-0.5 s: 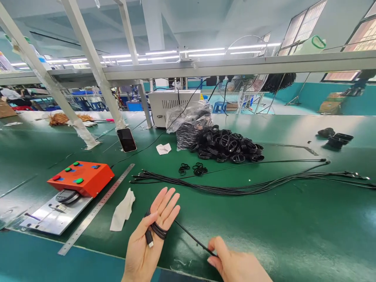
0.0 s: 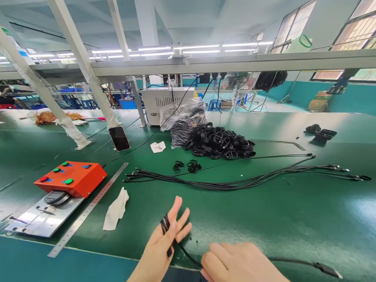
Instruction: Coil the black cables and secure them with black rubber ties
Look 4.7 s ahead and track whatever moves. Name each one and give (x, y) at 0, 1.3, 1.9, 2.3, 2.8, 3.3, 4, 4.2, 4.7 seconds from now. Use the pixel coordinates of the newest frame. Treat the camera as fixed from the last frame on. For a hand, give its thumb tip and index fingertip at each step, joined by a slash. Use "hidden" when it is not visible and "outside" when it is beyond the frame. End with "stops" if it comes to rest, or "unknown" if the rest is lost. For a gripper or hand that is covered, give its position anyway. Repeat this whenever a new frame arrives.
black cable: (167, 233) (177, 205) (183, 203) (182, 201) (181, 196) (186, 206) (186, 211) (190, 205) (189, 192)
left hand: (174, 217)/(180, 199) (187, 192)/(190, 210) (195, 195)/(204, 194) (196, 190)/(204, 195) (194, 201)/(202, 207) (192, 206)/(206, 207) (198, 222)/(205, 226) (204, 215)/(205, 227) (201, 207)/(203, 203)

